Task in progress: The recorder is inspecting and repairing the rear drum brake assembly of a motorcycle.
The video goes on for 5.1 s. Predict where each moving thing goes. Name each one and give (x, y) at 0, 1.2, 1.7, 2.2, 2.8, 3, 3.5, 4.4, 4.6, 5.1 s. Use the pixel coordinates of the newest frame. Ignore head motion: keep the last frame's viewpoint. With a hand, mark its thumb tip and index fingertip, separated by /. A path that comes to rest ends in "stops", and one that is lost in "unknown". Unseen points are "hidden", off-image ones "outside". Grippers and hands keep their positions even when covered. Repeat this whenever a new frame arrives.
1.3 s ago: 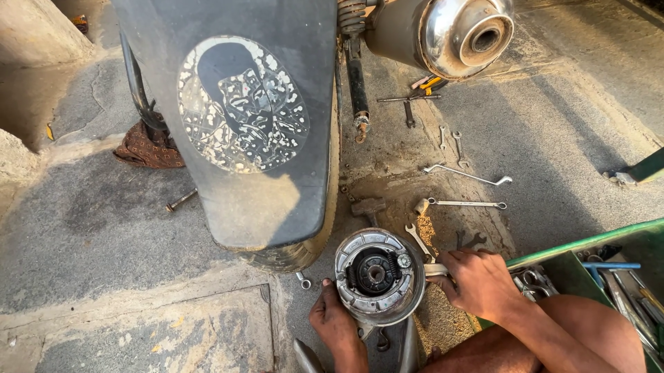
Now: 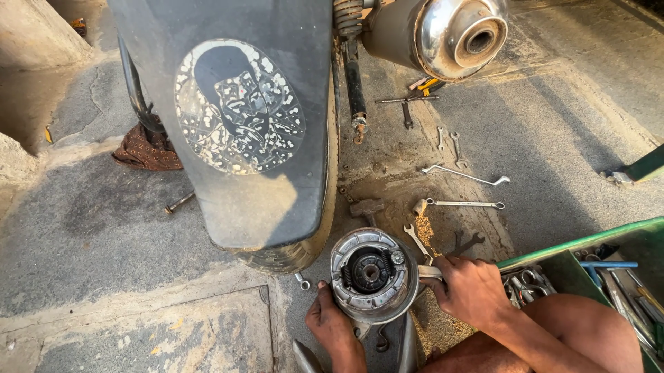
left hand: (320, 285)/(343, 285) (321, 287)/(342, 282) (323, 288)/(341, 280) (323, 288)/(342, 280) (325, 288)/(342, 280) (327, 289)/(344, 283) (331, 291)/(348, 281) (335, 289)/(356, 285) (340, 292)/(354, 284) (334, 289)/(347, 283)
right hand: (436, 280)/(442, 268) (430, 280)/(440, 268) (431, 279)/(441, 266) (427, 279)/(441, 268) (428, 279)/(441, 268) (428, 278)/(440, 264) (429, 276)/(442, 266) (433, 278)/(440, 273) (423, 288)/(423, 291) (406, 292)/(412, 286)

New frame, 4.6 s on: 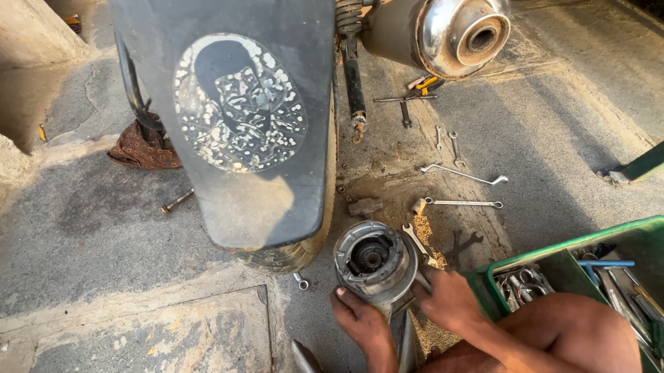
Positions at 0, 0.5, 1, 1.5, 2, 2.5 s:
round metal drum brake assembly: (375, 262) (371, 263) (379, 264) (388, 268) (408, 271) (405, 269)
left hand: (341, 292)/(355, 284) (335, 289)/(348, 282) (342, 292)/(361, 283) (354, 299)/(373, 288) (378, 305)/(392, 291) (379, 302)/(392, 284)
right hand: (425, 288)/(424, 291) (407, 291)/(413, 286) (433, 263)/(412, 280) (446, 258)/(415, 286) (440, 280)/(421, 276) (434, 278)/(418, 273)

